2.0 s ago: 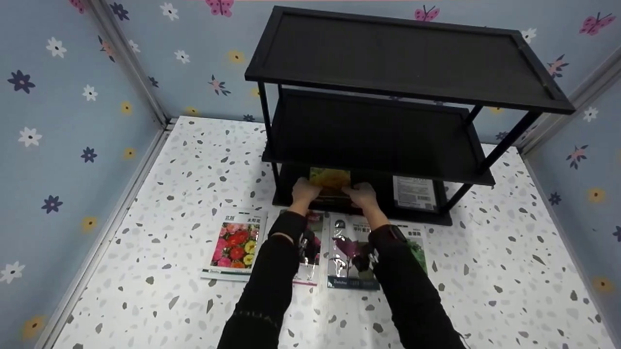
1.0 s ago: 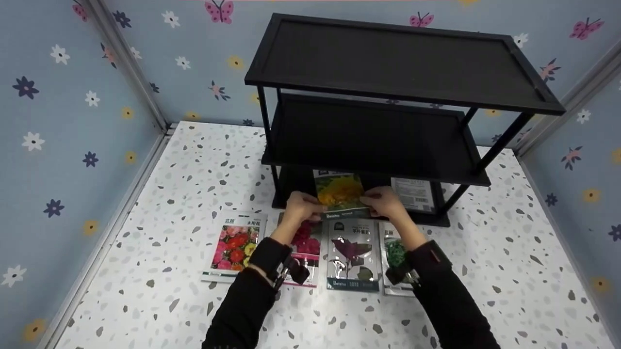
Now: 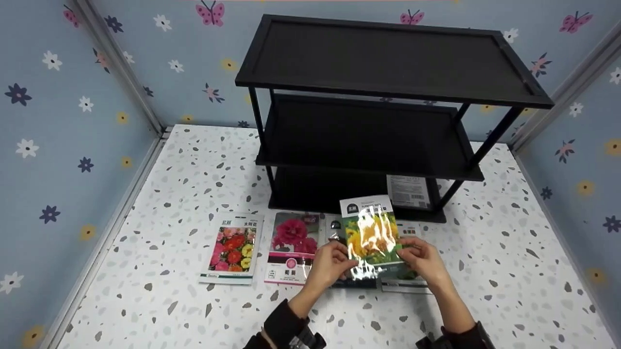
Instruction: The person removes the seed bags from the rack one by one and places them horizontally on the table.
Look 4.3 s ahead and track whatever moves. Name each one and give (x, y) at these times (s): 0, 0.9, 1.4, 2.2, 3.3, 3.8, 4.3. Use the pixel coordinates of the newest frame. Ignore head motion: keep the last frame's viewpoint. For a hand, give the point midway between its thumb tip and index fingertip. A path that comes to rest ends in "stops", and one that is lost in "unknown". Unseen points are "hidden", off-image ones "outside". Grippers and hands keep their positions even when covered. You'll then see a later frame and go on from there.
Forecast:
yellow flower seed packet: (372, 234) (455, 249) (456, 255) (458, 263) (467, 256) stops
left hand: (346, 251) (332, 242) (329, 239) (339, 235) (382, 193) (383, 188) (387, 185)
right hand: (391, 242) (468, 255) unknown

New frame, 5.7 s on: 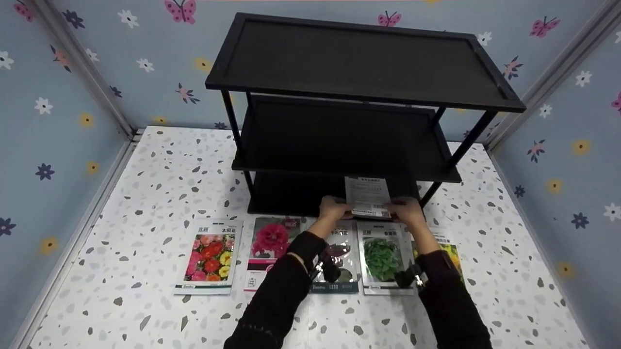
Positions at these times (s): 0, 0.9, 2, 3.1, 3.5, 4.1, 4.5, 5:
red and white poppy seed packet: (368, 196) (354, 224) (359, 233) (361, 239) (355, 246) (349, 253) (351, 245) (356, 250)
left hand: (345, 199) (328, 240) (333, 249) (342, 257) (317, 225) (318, 248) (321, 251) (321, 255)
right hand: (380, 198) (367, 233) (352, 237) (359, 246) (359, 250) (361, 247) (370, 241) (374, 245)

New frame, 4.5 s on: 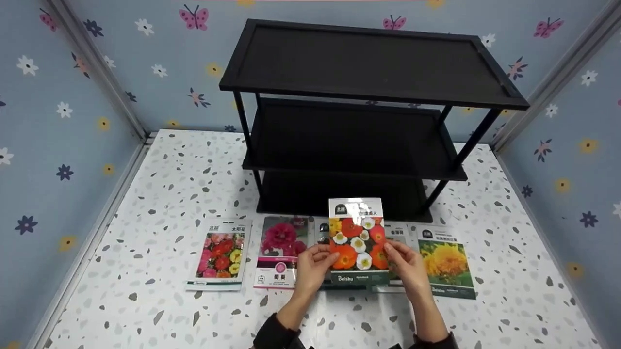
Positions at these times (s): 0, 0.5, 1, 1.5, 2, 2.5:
red and white poppy seed packet: (358, 241) (363, 247) (420, 257) (461, 259) (495, 263) (498, 266)
left hand: (329, 248) (329, 251) (296, 241) (265, 232) (255, 231) (257, 234)
right hand: (377, 238) (381, 242) (436, 253) (483, 256) (515, 264) (521, 266)

